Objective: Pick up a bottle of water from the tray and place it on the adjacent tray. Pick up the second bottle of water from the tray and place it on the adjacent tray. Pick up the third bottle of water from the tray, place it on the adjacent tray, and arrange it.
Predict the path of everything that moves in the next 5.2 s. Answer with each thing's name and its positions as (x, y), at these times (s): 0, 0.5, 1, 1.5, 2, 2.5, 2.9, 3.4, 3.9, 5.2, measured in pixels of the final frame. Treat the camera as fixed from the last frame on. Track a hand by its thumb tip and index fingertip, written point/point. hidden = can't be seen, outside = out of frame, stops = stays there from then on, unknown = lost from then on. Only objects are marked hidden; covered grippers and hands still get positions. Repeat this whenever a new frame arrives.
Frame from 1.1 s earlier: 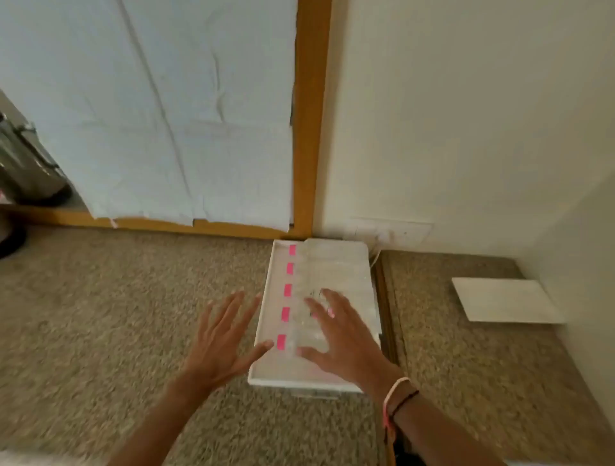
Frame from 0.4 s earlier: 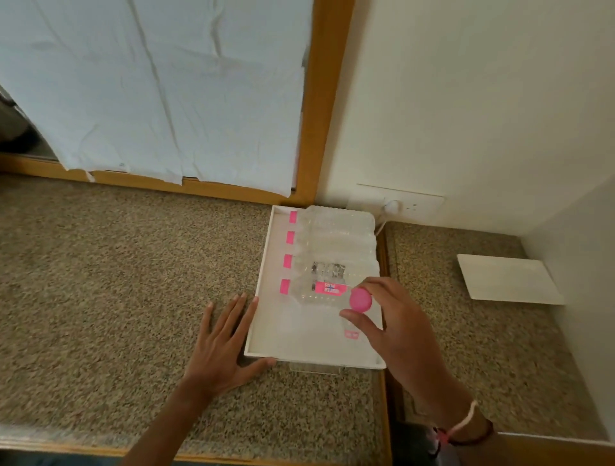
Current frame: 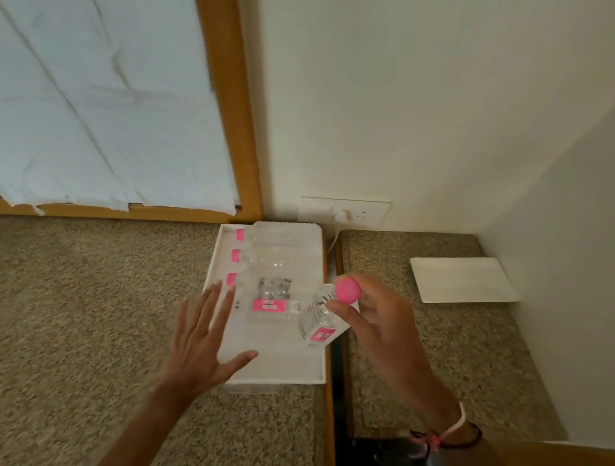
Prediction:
clear water bottle with pink cap: (327, 312) (472, 251) (461, 262) stops
clear water bottle with pink cap: (272, 306) (272, 306) (272, 306) (272, 306) (272, 306) (266, 293) (297, 291) (437, 219) (533, 221) (497, 262)
left hand: (255, 349)/(230, 291) (418, 306)/(388, 258) (427, 318)/(401, 278) (398, 279)/(368, 229) (219, 325)/(191, 279) (195, 335)/(189, 302) (198, 328)/(189, 294) (364, 280)/(336, 234) (425, 299)/(398, 261) (294, 285)/(266, 242)
right hand: (329, 299)/(334, 280) (483, 241)/(477, 230) (469, 251)/(469, 241) (463, 226)/(481, 211) (232, 314)/(228, 291) (249, 295)/(257, 266) (288, 280)/(295, 256) (459, 210)/(469, 185) (551, 215)/(562, 197) (351, 255)/(356, 241)

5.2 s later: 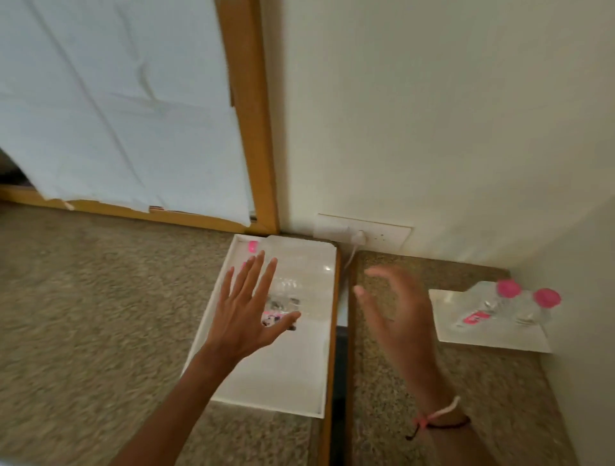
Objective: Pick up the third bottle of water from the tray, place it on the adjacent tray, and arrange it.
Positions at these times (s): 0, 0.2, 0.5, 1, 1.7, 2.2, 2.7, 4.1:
clear water bottle with pink cap: (279, 306) (279, 306) (280, 304) (274, 303) (374, 269) outside (573, 320) (508, 316)
small white rectangular tray: (488, 320) (488, 320) (488, 320) (488, 320) (488, 320) (488, 320) (488, 320) (455, 324)
left hand: (297, 312)/(274, 261) (237, 315)/(218, 270) (202, 323)/(199, 290) (204, 324)/(203, 298) (318, 298)/(294, 243) (454, 325)/(424, 271) (461, 351)/(428, 302) (414, 321)/(412, 299)
right hand: (359, 288)/(366, 273) (254, 306)/(254, 285) (238, 312)/(234, 305) (257, 290)/(273, 273) (383, 261)/(393, 229) outside (582, 312)/(586, 294) (497, 342)/(507, 322)

